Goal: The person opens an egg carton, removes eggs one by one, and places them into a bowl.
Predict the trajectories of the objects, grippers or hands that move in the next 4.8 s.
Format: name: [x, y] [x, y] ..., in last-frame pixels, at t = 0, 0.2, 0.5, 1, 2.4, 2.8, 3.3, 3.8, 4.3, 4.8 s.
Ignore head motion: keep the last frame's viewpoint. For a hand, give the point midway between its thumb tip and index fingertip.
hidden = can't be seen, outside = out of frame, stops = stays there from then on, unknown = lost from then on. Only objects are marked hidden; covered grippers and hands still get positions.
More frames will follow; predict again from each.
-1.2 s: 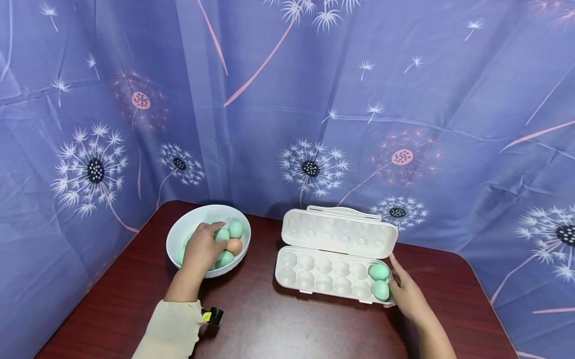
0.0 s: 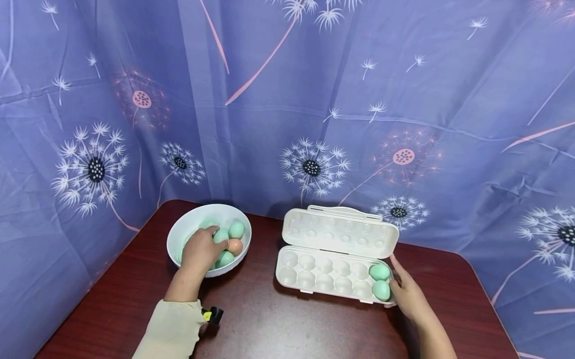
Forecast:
left hand: [224, 235] [225, 233] [223, 234] [222, 226] [323, 261] [340, 271] [360, 285] [380, 294] [385, 294] [388, 289]

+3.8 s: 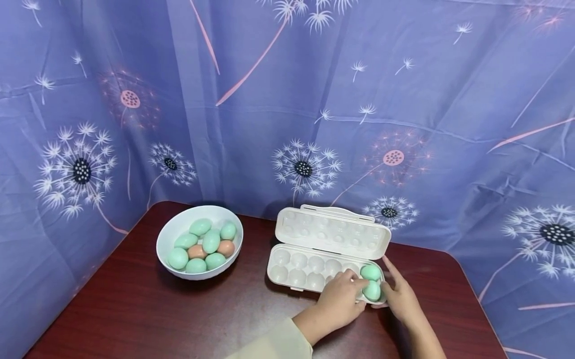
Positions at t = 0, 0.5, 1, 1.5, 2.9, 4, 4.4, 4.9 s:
mint green egg: [372, 290] [374, 290] [374, 289] [374, 289] [376, 289] [346, 269] [323, 254] [285, 238]
left hand: [371, 293] [376, 293] [379, 288] [378, 287] [382, 289] [351, 268] [329, 253] [290, 236]

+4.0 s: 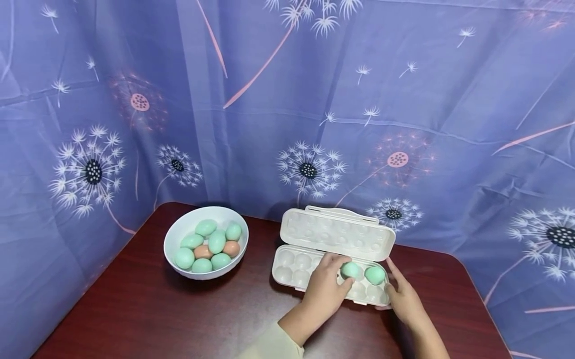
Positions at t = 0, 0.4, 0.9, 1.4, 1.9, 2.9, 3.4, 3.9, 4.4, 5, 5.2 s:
mint green egg: [350, 270] [328, 255] [290, 239] [256, 228] [230, 219] [202, 231] [202, 234] [202, 233] stops
left hand: [355, 269] [334, 254] [295, 236] [260, 224] [232, 218] [203, 225] stops

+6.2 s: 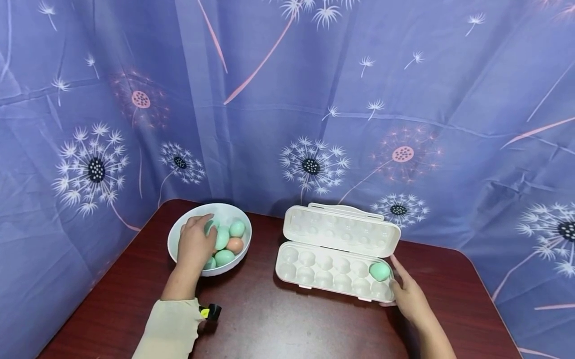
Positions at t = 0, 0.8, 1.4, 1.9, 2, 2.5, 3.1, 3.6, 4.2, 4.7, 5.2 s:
left hand: [216, 220] [277, 233] [312, 252] [340, 259] [346, 262] [372, 271] [384, 274] [386, 274] stops

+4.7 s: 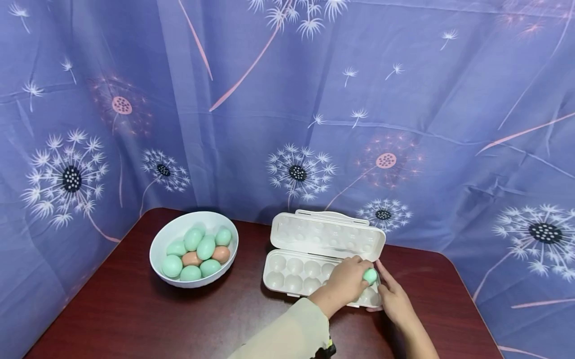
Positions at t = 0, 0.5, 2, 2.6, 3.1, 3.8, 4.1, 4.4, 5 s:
mint green egg: [369, 275] [369, 275] [327, 262] [286, 246] [251, 243] [201, 240] [188, 245] [186, 249] [188, 252]
left hand: [374, 276] [374, 274] [332, 260] [289, 246] [254, 242] [205, 240] [192, 243] [189, 247] [193, 251]

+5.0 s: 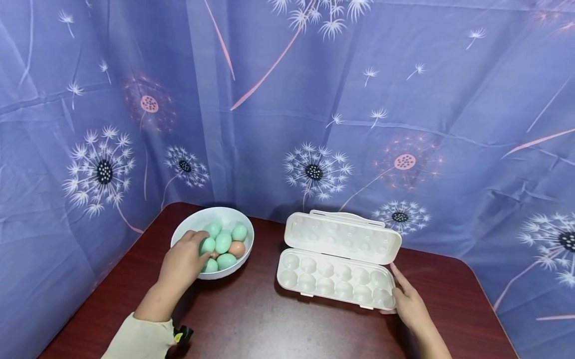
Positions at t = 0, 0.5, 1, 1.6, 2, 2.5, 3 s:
white plastic egg carton: [340, 259] [340, 259] [336, 257] [331, 252] [328, 252] [326, 255] [324, 257]

